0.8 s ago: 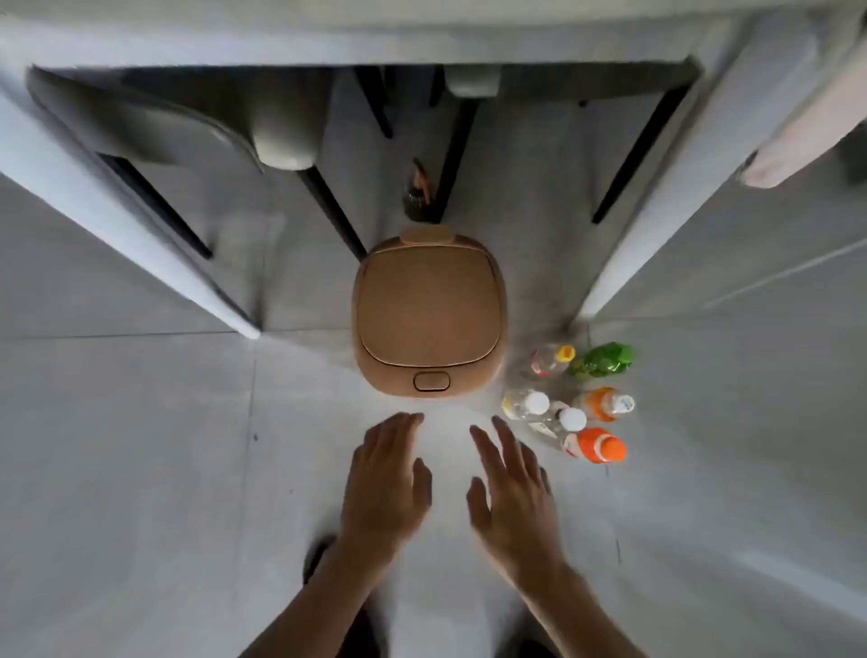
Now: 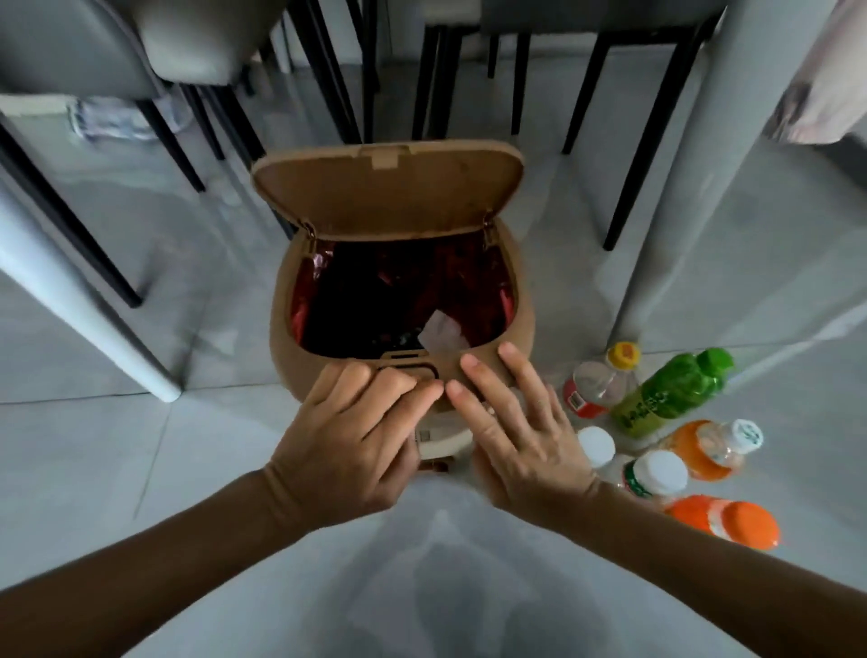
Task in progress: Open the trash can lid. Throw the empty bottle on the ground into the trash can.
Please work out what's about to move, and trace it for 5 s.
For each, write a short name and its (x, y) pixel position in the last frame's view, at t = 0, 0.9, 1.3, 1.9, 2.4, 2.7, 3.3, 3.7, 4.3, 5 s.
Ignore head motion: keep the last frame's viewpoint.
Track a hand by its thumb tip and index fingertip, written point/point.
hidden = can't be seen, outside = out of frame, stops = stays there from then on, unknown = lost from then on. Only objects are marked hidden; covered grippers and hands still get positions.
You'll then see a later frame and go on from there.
brown trash can lid: (389, 190) (392, 165) stops
clear bottle with white cap and yellow flower label: (580, 449) (619, 462) outside (347, 303) (385, 323) (392, 310) (392, 310) hidden hidden hidden
clear bottle with yellow cap and red label: (597, 384) (616, 367) (774, 109) (436, 305) (452, 303) stops
clear bottle with white cap and green neck band: (639, 479) (639, 479) (639, 479) (639, 479) (639, 479) (639, 479) (632, 407) (391, 229) (355, 312) hidden
green plastic bottle: (669, 393) (669, 393) (669, 393) (669, 393) (669, 393) (669, 393) (662, 400) (680, 103) (457, 323) (477, 331)
left hand: (413, 418)/(428, 369) (639, 465)/(644, 419) outside (359, 303)/(369, 280) (396, 300)/(401, 289) (621, 332)/(629, 317) (679, 414)/(689, 362) (418, 183)/(435, 124) (356, 282)/(360, 271) (381, 296)/(377, 262)
right hand: (479, 429)/(459, 372) (625, 351)/(635, 325) outside (441, 262)/(444, 244) (477, 267)/(478, 242) (645, 304)/(638, 286) (698, 365)/(695, 339) outside (445, 296)/(442, 284) (445, 296)/(454, 291)

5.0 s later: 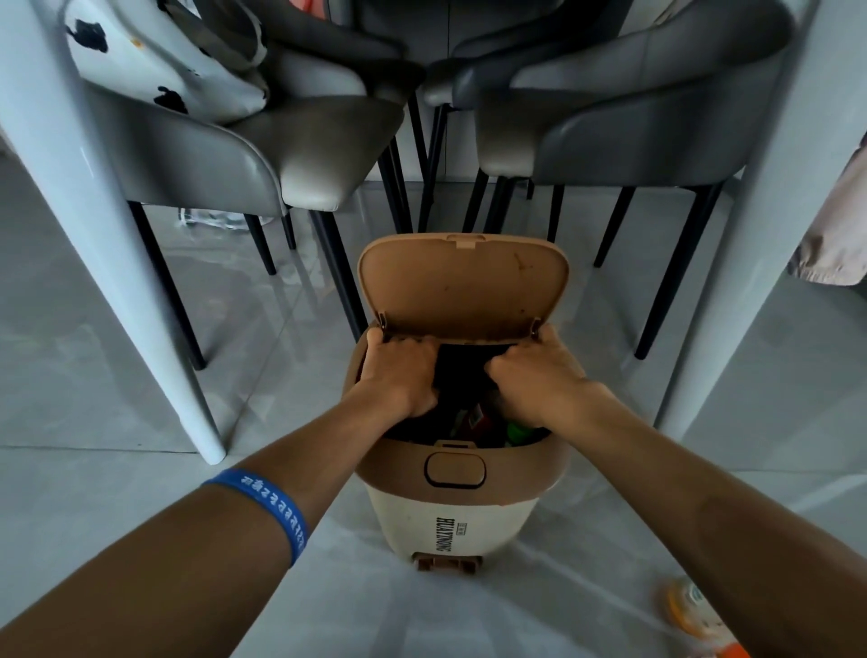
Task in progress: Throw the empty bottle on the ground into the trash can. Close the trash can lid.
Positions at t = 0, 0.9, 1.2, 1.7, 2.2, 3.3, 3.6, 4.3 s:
brown trash can lid: (463, 286) (463, 286) (463, 286) (463, 286) (463, 286) (463, 286) (463, 286) (457, 371)
orange-labelled bottle with printed white cap: (694, 608) (694, 608) (759, 578) (770, 500) (552, 334) (450, 409) (449, 411) hidden
wide bottle with orange cap: outside outside outside (731, 615) (437, 360) (406, 412) (395, 416) hidden
left hand: (433, 388)/(431, 357) (667, 401)/(657, 399) outside/(815, 648) outside/(810, 581) (478, 347)/(472, 289) (407, 416)/(412, 412) (340, 289)/(337, 267) (383, 407)/(352, 365)
right hand: (492, 395)/(501, 391) (713, 421)/(695, 406) (798, 611)/(776, 551) (790, 500)/(814, 493) (597, 288)/(617, 271) (440, 397)/(434, 391) (550, 234)/(565, 199) (519, 398)/(561, 356)

